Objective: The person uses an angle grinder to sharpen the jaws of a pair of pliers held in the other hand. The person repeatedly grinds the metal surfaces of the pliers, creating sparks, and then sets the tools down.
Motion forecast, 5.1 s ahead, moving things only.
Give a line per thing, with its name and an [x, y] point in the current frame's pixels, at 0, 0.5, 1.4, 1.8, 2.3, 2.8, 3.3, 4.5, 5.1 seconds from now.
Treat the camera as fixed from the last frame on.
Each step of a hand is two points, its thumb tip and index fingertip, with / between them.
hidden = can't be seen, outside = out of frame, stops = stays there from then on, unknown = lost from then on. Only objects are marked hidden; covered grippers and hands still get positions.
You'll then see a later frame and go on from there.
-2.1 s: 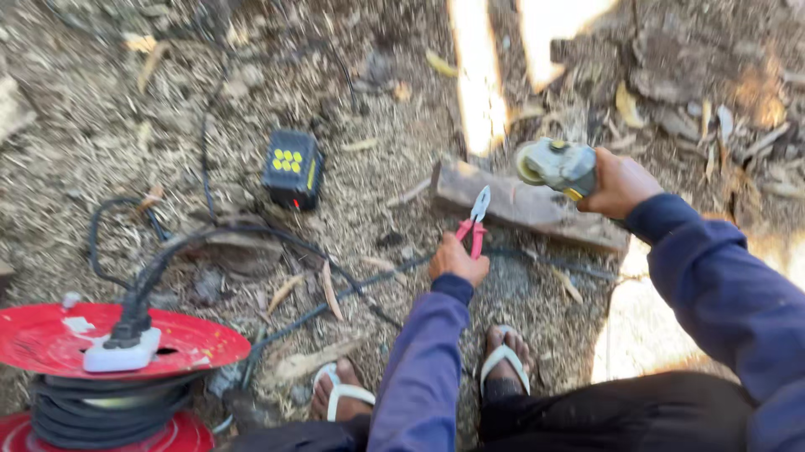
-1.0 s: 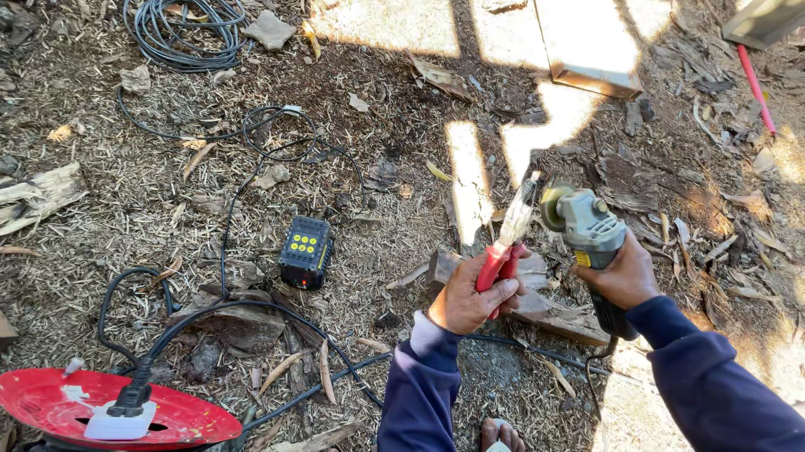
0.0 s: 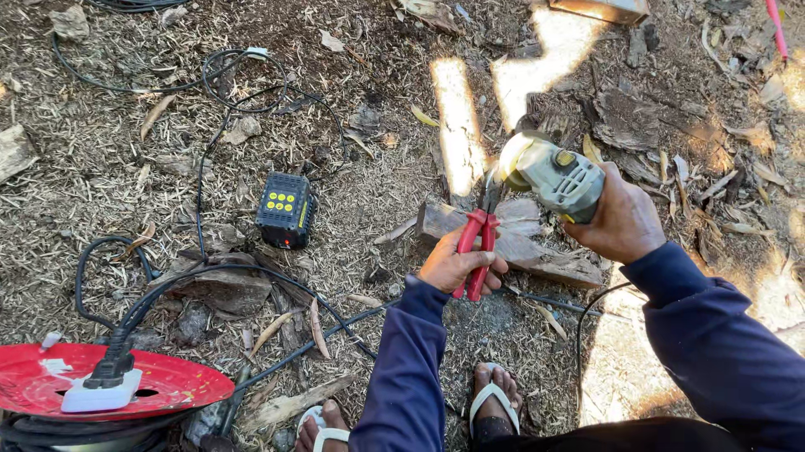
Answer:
red-handled pliers: [482, 223] [486, 231] [498, 224] [504, 219] [511, 215] [507, 221] [514, 225] [513, 239] [510, 239]
gray angle grinder: [566, 183] [574, 179] [584, 170] [589, 163] [591, 166] [586, 169] [593, 173] [604, 188] [590, 203]
left hand: [490, 254]/[497, 227] [490, 262]/[496, 239] [500, 255]/[507, 237] [504, 251]/[510, 235] [513, 251]/[518, 232] [508, 254]/[514, 235] [516, 258]/[521, 236] [513, 266]/[519, 259] [511, 266]/[517, 261]
right hand: [562, 221]/[592, 174] [571, 221]/[600, 172] [581, 212]/[612, 169] [588, 207]/[618, 160] [593, 210]/[617, 154] [591, 211]/[614, 160] [596, 217]/[623, 171] [613, 232]/[634, 181] [602, 246]/[621, 191]

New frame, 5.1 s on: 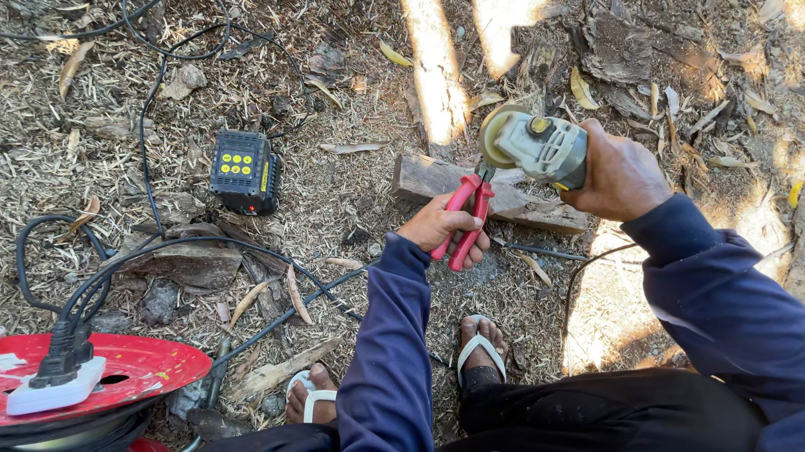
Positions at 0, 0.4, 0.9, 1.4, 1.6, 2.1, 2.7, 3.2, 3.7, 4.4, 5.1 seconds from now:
red-handled pliers: [473, 195] [469, 194] [458, 187] [543, 134] [596, 148] [685, 80] [540, 11] [453, 103] [450, 122] [451, 147] [474, 171]
gray angle grinder: [551, 151] [544, 158] [556, 137] [725, 125] [755, 141] [723, 129] [754, 70] [689, 76] [612, 95] [584, 110] [604, 139]
left hand: [475, 222]/[481, 215] [471, 221]/[477, 215] [467, 217]/[475, 196] [558, 201]/[592, 139] [612, 237]/[657, 164] [698, 177]/[613, 77] [537, 73]/[506, 19] [457, 120]/[451, 119] [451, 148]/[439, 146] [456, 173]/[451, 161] [481, 191]/[492, 189]
right hand: [563, 194]/[581, 136] [560, 200]/[572, 143] [563, 183]/[586, 128] [694, 131]/[707, 109] [729, 135]/[739, 114] [683, 136]/[701, 110] [663, 114]/[743, 70] [642, 135]/[731, 57] [602, 154]/[660, 66] [582, 168]/[637, 82] [606, 203]/[659, 117]

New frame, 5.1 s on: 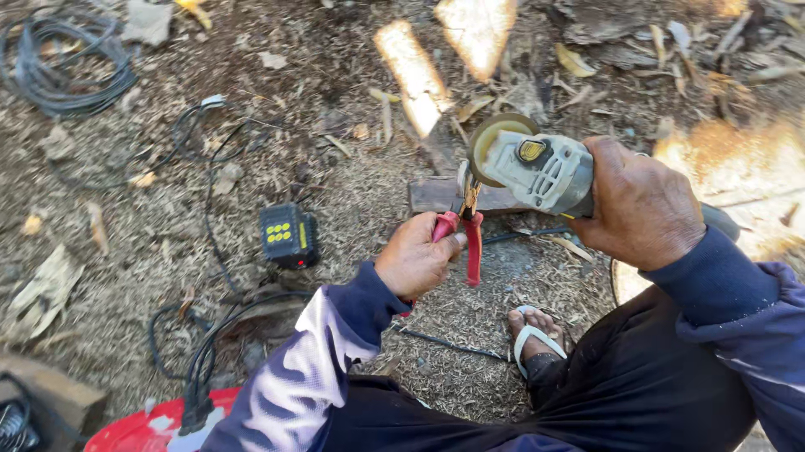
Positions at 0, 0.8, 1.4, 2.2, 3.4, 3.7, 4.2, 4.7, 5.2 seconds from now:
red-handled pliers: [459, 221] [560, 236] [552, 240] [542, 242] [533, 251] [530, 252] [529, 251] [534, 231] [498, 185]
gray angle grinder: [550, 173] [686, 214] [672, 213] [653, 220] [644, 224] [637, 226] [631, 230] [724, 196] [664, 192]
left hand: [467, 236]/[478, 230] [561, 253]/[558, 261] [552, 255]/[545, 266] [542, 259]/[531, 268] [536, 268]/[546, 272] [532, 268]/[540, 272] [527, 266]/[515, 276] [509, 244]/[510, 249] [510, 195]/[509, 176]
right hand: [569, 220]/[585, 148] [698, 265]/[733, 205] [686, 263]/[726, 207] [670, 271]/[708, 214] [661, 271]/[694, 217] [654, 272]/[690, 220] [655, 279]/[688, 223] [707, 250]/[789, 188] [669, 246]/[713, 192]

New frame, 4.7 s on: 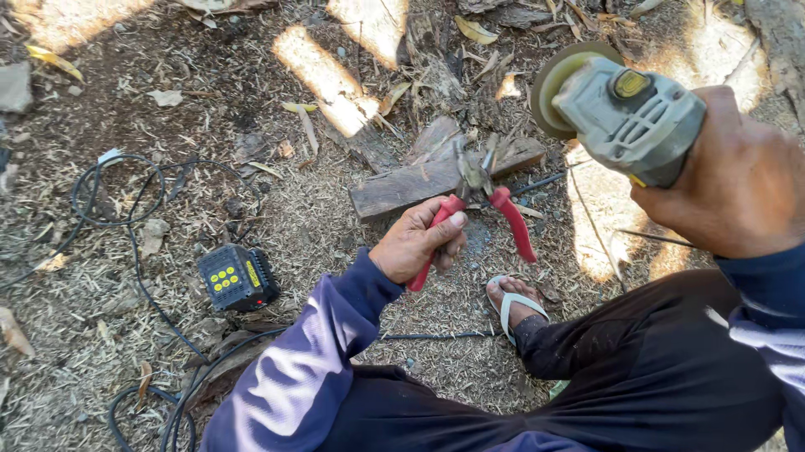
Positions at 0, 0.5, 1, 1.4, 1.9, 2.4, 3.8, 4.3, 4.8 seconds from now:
red-handled pliers: [478, 201] [435, 164] [439, 166] [419, 194] [443, 195] [450, 195] [496, 226] [500, 228] [511, 233]
gray angle grinder: [636, 123] [585, 132] [546, 165] [561, 159] [530, 204] [526, 205] [551, 181] [551, 194] [563, 207]
left hand: [458, 220]/[461, 225] [449, 171]/[443, 153] [455, 173]/[446, 169] [440, 194]/[427, 194] [458, 205]/[460, 203] [463, 213]/[465, 209] [477, 225]/[469, 241] [481, 224]/[473, 242] [492, 228]/[482, 245]
right hand: [634, 177]/[688, 101] [603, 182]/[627, 121] [562, 216]/[570, 155] [574, 211]/[579, 148] [539, 237]/[546, 195] [538, 239]/[536, 199] [550, 199]/[558, 162] [555, 210]/[558, 174] [567, 222]/[570, 188]

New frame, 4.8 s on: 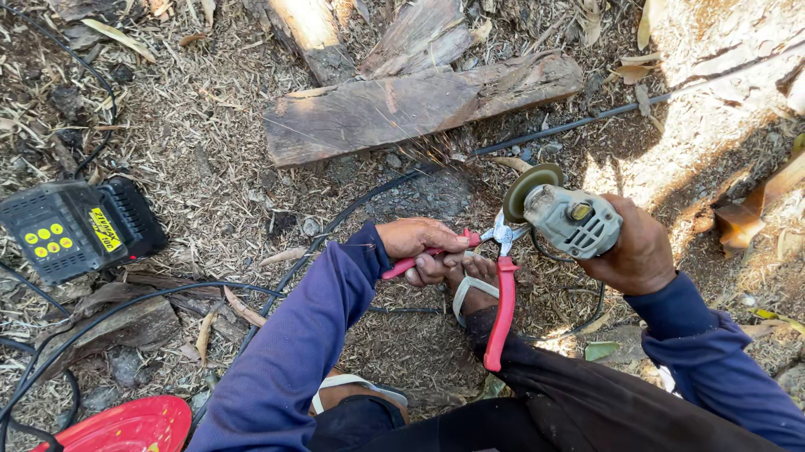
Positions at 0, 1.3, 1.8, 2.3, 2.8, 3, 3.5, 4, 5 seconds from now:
red-handled pliers: [489, 254] [522, 264] [518, 262] [516, 262] [515, 258] [514, 261] [516, 263] [496, 245] [478, 254]
gray angle grinder: [574, 221] [615, 244] [611, 241] [606, 240] [604, 237] [604, 237] [624, 218] [625, 224] [645, 215]
left hand: [465, 239]/[445, 262] [501, 247]/[476, 261] [496, 243]/[469, 258] [494, 246]/[470, 258] [492, 241]/[468, 255] [493, 243]/[469, 255] [492, 244]/[473, 259] [487, 233]/[471, 252] [467, 288]/[460, 276]
right hand: [571, 242]/[595, 199] [614, 261]/[635, 221] [615, 266]/[632, 216] [614, 258]/[631, 216] [614, 255]/[631, 211] [614, 255]/[629, 210] [623, 242]/[651, 196] [630, 246]/[656, 200] [636, 235]/[686, 192]

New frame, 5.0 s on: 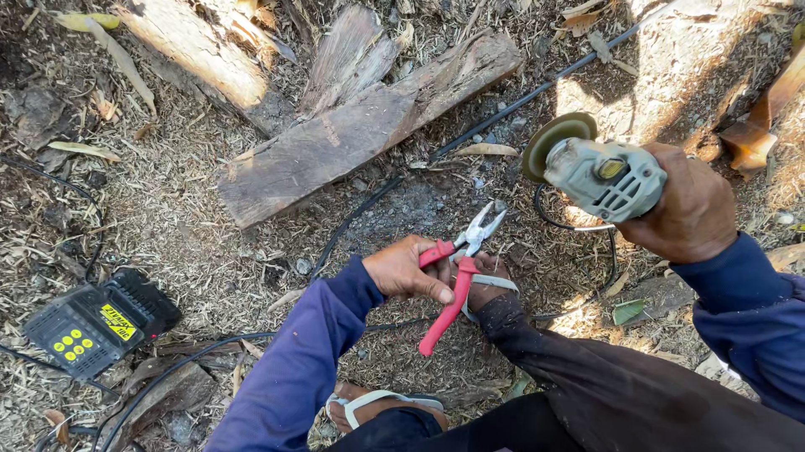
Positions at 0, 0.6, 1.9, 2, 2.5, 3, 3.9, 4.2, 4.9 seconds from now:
red-handled pliers: [454, 259] [445, 245] [448, 240] [454, 244] [460, 242] [467, 233] [476, 231] [473, 228] hidden
gray angle grinder: [609, 180] [626, 182] [610, 199] [604, 206] [580, 226] [582, 226] [584, 227] [596, 220] outside
left hand: [449, 297]/[443, 284] [431, 263]/[431, 264] [445, 301]/[434, 283] [451, 313]/[442, 288] [468, 302]/[450, 289] [481, 300]/[451, 281] [485, 301]/[453, 273] [454, 280]/[446, 261] unknown
right hand: [606, 202]/[642, 148] [609, 210]/[658, 163] [615, 224]/[644, 175] [611, 227]/[637, 181] [596, 245]/[607, 201] [600, 253]/[608, 203] [598, 246]/[612, 199] [609, 246]/[627, 194] outside

